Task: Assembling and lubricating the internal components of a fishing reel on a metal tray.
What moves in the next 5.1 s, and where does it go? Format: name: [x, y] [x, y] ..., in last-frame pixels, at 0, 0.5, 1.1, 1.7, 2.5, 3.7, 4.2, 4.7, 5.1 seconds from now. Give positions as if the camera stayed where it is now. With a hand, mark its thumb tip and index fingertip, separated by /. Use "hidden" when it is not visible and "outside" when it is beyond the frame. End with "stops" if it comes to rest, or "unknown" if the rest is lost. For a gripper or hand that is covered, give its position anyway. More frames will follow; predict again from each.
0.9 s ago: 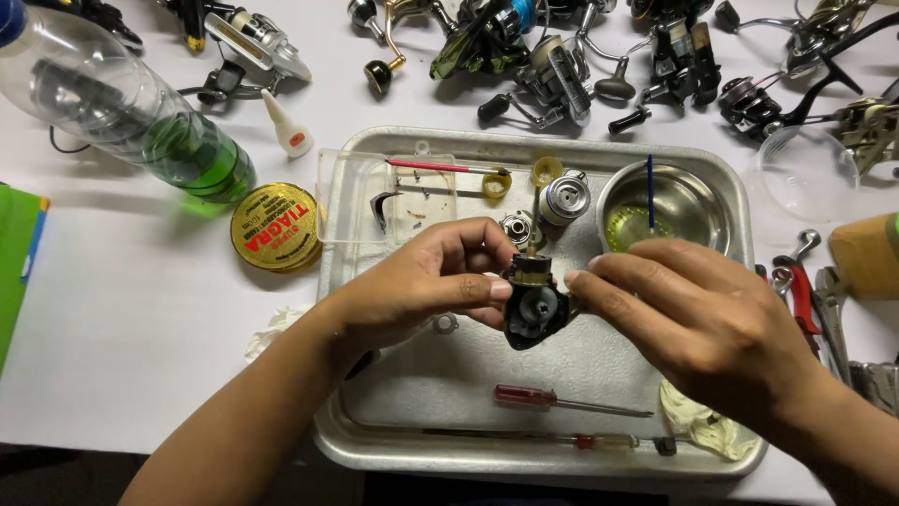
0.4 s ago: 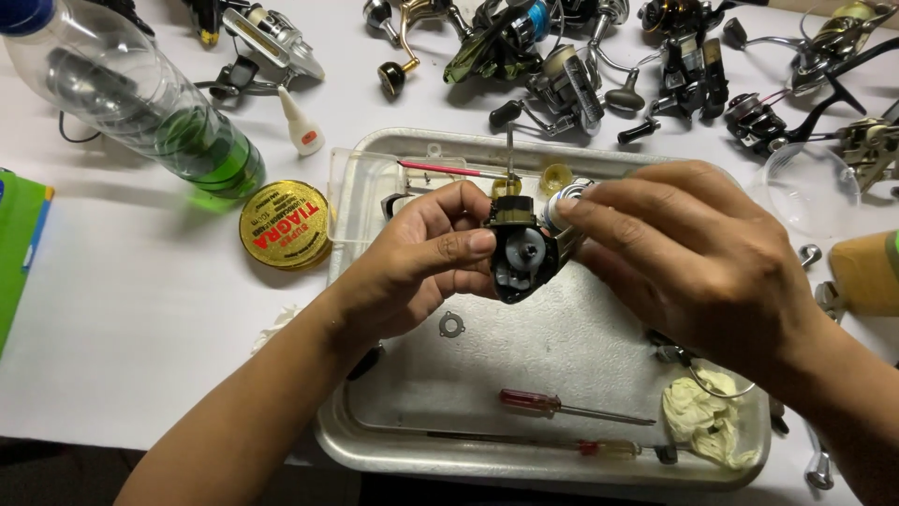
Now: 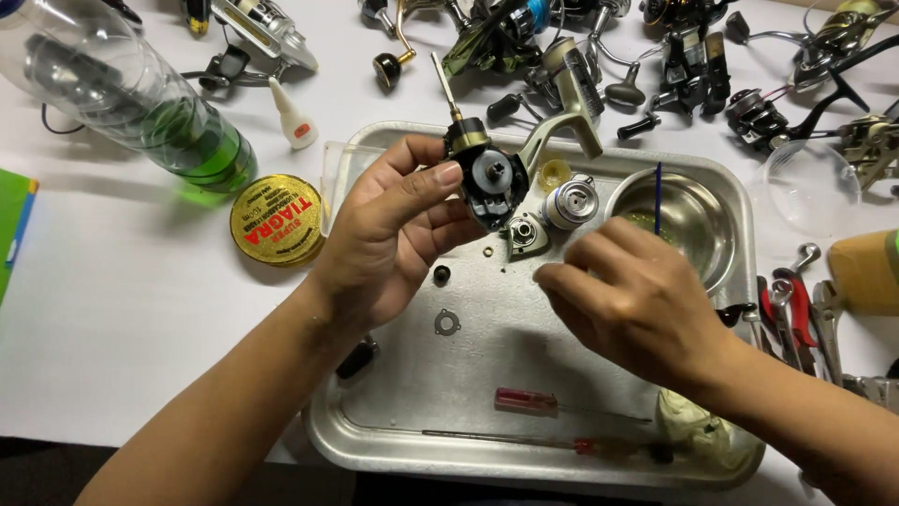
open fishing reel body with shaft: [490, 174] [491, 215] [502, 233] [520, 258] [515, 247] [507, 246] [506, 244] [514, 260] [520, 269]
tiny screw: [503, 270] hidden hidden [543, 286] hidden hidden hidden hidden [550, 308]
left hand: [457, 176]/[451, 161] [457, 221]/[448, 199] [473, 239]/[462, 217] [498, 277]/[475, 248] [494, 271]/[464, 242] [485, 269]/[456, 238] [485, 267]/[455, 235] [489, 281]/[461, 250] [501, 299]/[470, 263]
right hand: [548, 269]/[550, 273] [523, 256]/[521, 266] [537, 306]/[546, 302] [551, 293]/[558, 290] [620, 330]/[622, 331] outside unknown

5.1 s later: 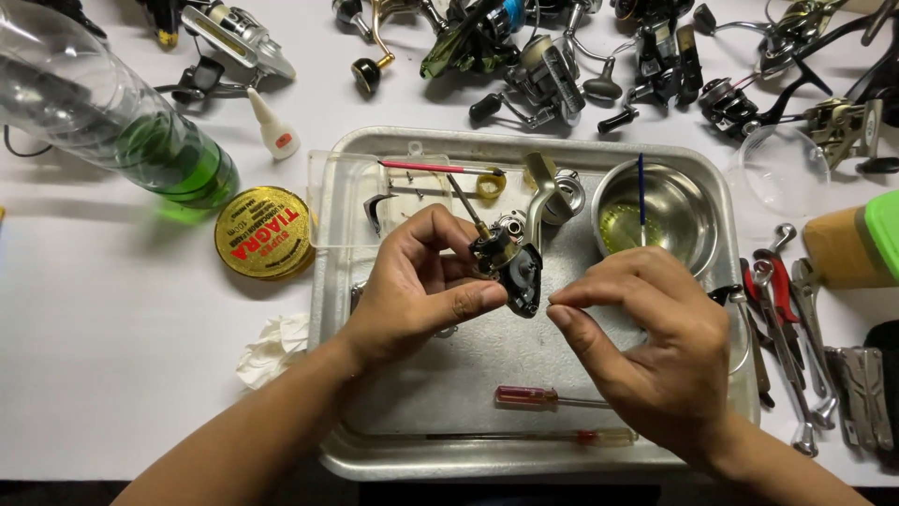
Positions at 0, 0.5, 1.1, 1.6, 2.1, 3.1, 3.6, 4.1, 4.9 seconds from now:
tiny screw: [548, 301] [535, 296] [546, 291] [566, 299] hidden hidden hidden [557, 299] hidden
right hand: [552, 302]/[557, 300] [540, 298]/[547, 299] [554, 296]/[556, 299] [578, 305]/[576, 298] [544, 306]/[546, 301] [538, 302]/[537, 298] [535, 308]/[537, 301] [572, 302]/[558, 300] [714, 404]/[745, 369]

